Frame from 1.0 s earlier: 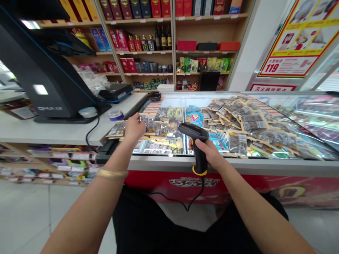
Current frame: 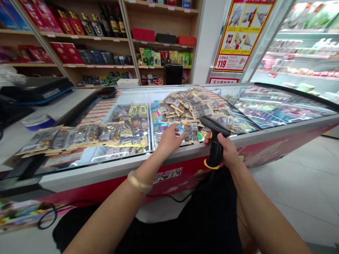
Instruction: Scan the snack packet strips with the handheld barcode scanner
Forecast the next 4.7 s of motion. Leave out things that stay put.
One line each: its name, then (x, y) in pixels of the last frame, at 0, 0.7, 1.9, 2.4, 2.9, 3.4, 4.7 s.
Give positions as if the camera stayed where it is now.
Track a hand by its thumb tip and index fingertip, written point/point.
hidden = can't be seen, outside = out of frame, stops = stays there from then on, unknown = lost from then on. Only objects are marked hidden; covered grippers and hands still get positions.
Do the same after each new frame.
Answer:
black and yellow barcode scanner: (216, 136) (197, 138) (168, 139) (138, 142) (162, 135) (243, 130) (212, 118)
tan-edged snack packet: (191, 132) (148, 127) (127, 130) (55, 137) hidden hidden hidden
left hand: (184, 134)/(180, 127) (150, 127)/(144, 124) (128, 125)/(127, 123) (52, 135)/(57, 135) (91, 121)/(91, 115) (210, 123)/(209, 114) (181, 125)/(183, 115)
right hand: (218, 133)/(208, 138) (195, 137)/(189, 142) (162, 138)/(164, 146) (129, 142)/(134, 149) (157, 134)/(157, 141) (247, 126)/(233, 131) (212, 112)/(204, 120)

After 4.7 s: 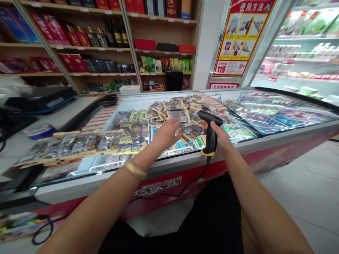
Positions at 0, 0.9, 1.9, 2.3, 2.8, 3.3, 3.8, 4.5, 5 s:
black and yellow barcode scanner: (211, 127) (211, 130) (188, 143) (177, 152) (176, 152) (155, 146) (148, 147) (201, 144) (225, 141)
tan-edged snack packet: (182, 129) (154, 133) (153, 135) (142, 135) (142, 135) (104, 131) (104, 140) stops
left hand: (181, 133)/(182, 122) (139, 129)/(143, 133) (155, 141)/(155, 140) (146, 132)/(148, 134) (147, 132)/(149, 136) (102, 130)/(100, 124) (109, 137)/(109, 131) (158, 132)/(157, 126) (195, 138)/(182, 138)
right hand: (211, 121)/(204, 128) (212, 125)/(204, 130) (188, 143)/(183, 147) (172, 152)/(172, 159) (171, 153)/(172, 160) (149, 145)/(151, 153) (142, 146)/(144, 154) (202, 142)/(193, 148) (228, 137)/(217, 142)

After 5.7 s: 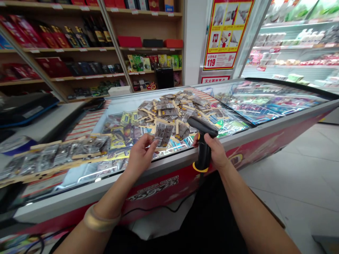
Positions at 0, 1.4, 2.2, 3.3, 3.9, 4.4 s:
black and yellow barcode scanner: (204, 137) (131, 148) (168, 139) (189, 140) (187, 140) (148, 145)
tan-edged snack packet: (163, 133) (73, 144) (72, 147) (72, 147) (72, 147) hidden
left hand: (159, 141)/(151, 147) (58, 147)/(54, 151) (127, 137)/(125, 128) (157, 119)/(153, 121) (154, 119)/(152, 119) unknown
right hand: (205, 133)/(196, 140) (128, 144)/(127, 154) (166, 136)/(162, 142) (187, 139)/(184, 146) (185, 139)/(182, 146) (143, 145)/(145, 151)

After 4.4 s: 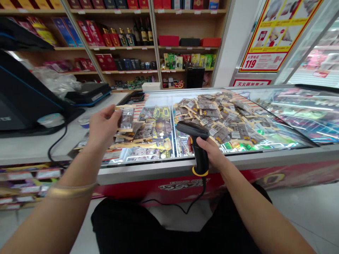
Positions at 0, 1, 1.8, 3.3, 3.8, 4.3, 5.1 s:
black and yellow barcode scanner: (198, 140) (213, 137) (253, 135) (229, 141) (191, 141) (198, 139) (260, 133)
tan-edged snack packet: hidden hidden (211, 127) (151, 116) (126, 122) (100, 129) hidden
right hand: (197, 138)/(190, 145) (214, 135)/(204, 141) (259, 133)/(243, 138) (233, 137)/(219, 142) (192, 140)/(185, 147) (199, 139)/(191, 145) (269, 129)/(249, 134)

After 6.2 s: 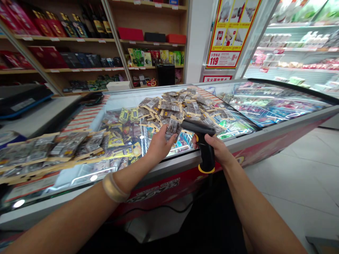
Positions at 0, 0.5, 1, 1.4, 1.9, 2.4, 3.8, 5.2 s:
black and yellow barcode scanner: (203, 138) (203, 138) (194, 136) (191, 136) (163, 138) (211, 129) (233, 125) (214, 124)
tan-edged snack packet: (172, 127) (174, 127) (165, 129) (81, 122) hidden hidden hidden hidden
left hand: (175, 135)/(172, 130) (175, 136)/(173, 130) (167, 136)/(161, 123) (86, 127)/(72, 110) unknown
right hand: (206, 135)/(197, 142) (206, 136)/(198, 144) (196, 134)/(188, 139) (192, 133)/(184, 140) (161, 135)/(155, 145) (215, 125)/(202, 132) (238, 121)/(225, 127) (217, 119)/(206, 125)

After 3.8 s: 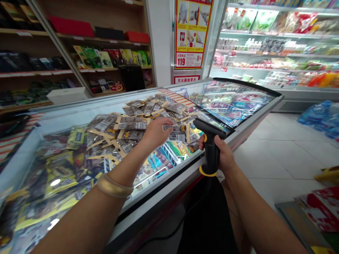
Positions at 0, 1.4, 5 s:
black and yellow barcode scanner: (211, 139) (191, 143) (156, 167)
tan-edged snack packet: (177, 132) (171, 136) hidden
left hand: (171, 130)/(174, 127) (166, 124)/(168, 123) unknown
right hand: (216, 135)/(203, 141) (193, 138)/(182, 143) (158, 162)/(149, 172)

